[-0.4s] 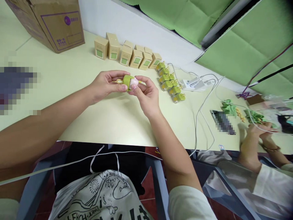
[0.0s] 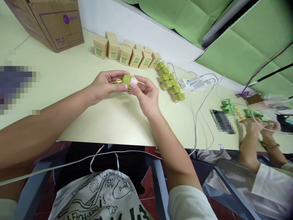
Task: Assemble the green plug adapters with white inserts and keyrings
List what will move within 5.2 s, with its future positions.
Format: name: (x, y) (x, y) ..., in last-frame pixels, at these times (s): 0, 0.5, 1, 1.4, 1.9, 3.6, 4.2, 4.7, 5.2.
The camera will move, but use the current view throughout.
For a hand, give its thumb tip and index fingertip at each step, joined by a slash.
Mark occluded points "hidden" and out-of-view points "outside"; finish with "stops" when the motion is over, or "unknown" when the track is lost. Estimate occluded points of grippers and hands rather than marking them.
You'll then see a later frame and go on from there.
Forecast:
left hand: (129, 89)/(128, 77) (129, 87)/(128, 78) (132, 86)/(129, 80) (132, 86)/(129, 81) (132, 85)/(129, 80) (134, 80)/(131, 78) (137, 84)/(132, 77) (136, 90)/(133, 79) (132, 96)/(135, 83)

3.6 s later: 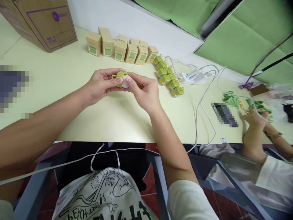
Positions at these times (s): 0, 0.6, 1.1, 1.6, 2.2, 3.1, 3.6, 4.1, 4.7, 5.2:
green cap with yellow keyring: (121, 78) (123, 78) (125, 77) (125, 82) (126, 84) (120, 78) (118, 79) (121, 79) (122, 76) (120, 76)
left hand: (128, 76)/(126, 74) (130, 79)/(126, 73) (130, 86)/(128, 75) (127, 93)/(130, 79) (128, 95)/(130, 82) (124, 74)/(129, 77) (122, 73)/(129, 77) (124, 80)/(129, 77) (127, 81)/(124, 72) (121, 66)/(120, 73)

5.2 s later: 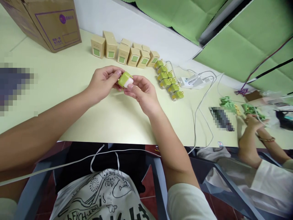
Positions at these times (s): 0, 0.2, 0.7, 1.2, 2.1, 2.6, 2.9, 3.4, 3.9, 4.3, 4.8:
green cap with yellow keyring: (124, 79) (123, 79) (122, 79) (122, 79) (121, 78) (124, 79) (124, 79) (122, 78) (122, 79) (122, 82) (125, 88)
white insert with cord: (129, 82) (128, 83) (127, 82) (127, 84) (127, 83) (127, 85) (127, 85) (126, 83) (126, 84) (127, 86) (128, 95)
left hand: (126, 70)/(124, 76) (125, 68)/(120, 77) (126, 70)/(121, 80) (122, 72)/(121, 79) (128, 66)/(118, 75) (123, 72)/(118, 77) (123, 71)/(119, 78) (124, 70)/(118, 74) (127, 71)/(118, 76) (127, 73)/(119, 80) (124, 83)/(122, 86)
right hand: (127, 84)/(130, 80) (127, 84)/(130, 81) (126, 84)/(131, 84) (129, 81)/(131, 84) (130, 80)/(134, 84) (123, 83)/(130, 88) (126, 83)/(130, 88) (164, 81)/(162, 80) (139, 79)/(140, 72) (128, 91)/(130, 85) (128, 91)/(127, 83)

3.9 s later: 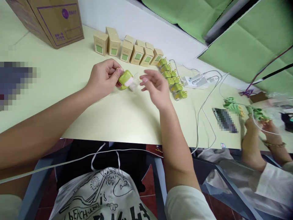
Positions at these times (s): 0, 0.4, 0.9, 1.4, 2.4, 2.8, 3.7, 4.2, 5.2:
green cap with yellow keyring: (125, 77) (125, 80) (128, 86) (132, 106) (130, 91) (130, 88) (152, 78) (150, 80) (137, 80)
white insert with cord: (129, 82) (130, 85) (131, 93) hidden hidden hidden hidden hidden hidden
clear plastic shell with yellow dot: (149, 82) (149, 82) (149, 82) (149, 82) (149, 82) (149, 82) (146, 85) (145, 86) (128, 85)
left hand: (131, 68)/(121, 74) (131, 71)/(122, 77) (127, 81)/(125, 84) (126, 85)/(129, 87) (131, 86)/(119, 93) (127, 83)/(119, 92) (128, 87)/(118, 94) (126, 89)/(116, 94) (138, 76)/(135, 82)
right hand: (143, 77)/(143, 70) (131, 90)/(133, 83) (131, 89)/(130, 81) (125, 87)/(124, 83) (126, 98)/(124, 87) (122, 95)/(123, 80) (145, 81)/(151, 74) (145, 84)/(150, 77) (141, 84)/(142, 78)

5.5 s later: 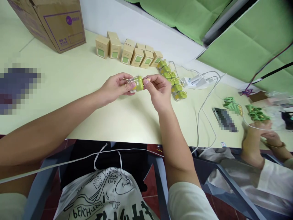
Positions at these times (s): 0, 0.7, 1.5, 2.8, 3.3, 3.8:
green cap with yellow keyring: (139, 83) (139, 83) (177, 89) (170, 89) stops
clear plastic shell with yellow dot: (132, 84) (131, 84) (172, 92) (165, 91) stops
left hand: (140, 83)/(133, 81) (139, 91)/(129, 80) (131, 97)/(135, 87) (132, 101)/(136, 94) (130, 96)/(134, 93) (123, 82)/(125, 83)
right hand: (144, 80)/(143, 83) (142, 79)/(138, 80) (182, 84)/(182, 87) unknown

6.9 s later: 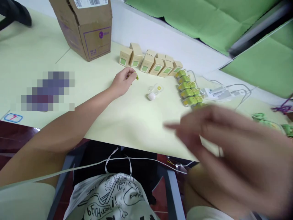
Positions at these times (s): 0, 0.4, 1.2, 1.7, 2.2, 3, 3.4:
green cap with yellow keyring: (136, 77) (146, 90) (155, 92) stops
left hand: (134, 76)/(135, 76) (144, 83)/(147, 87) (154, 88)/(153, 87) (157, 87)/(153, 86) (153, 86)/(151, 84) stops
right hand: (186, 144)/(178, 142) (153, 92)/(152, 89) (146, 93)/(144, 93) (146, 92)/(144, 92) (143, 93)/(142, 87) (147, 90)/(143, 87) (145, 89)/(142, 88)

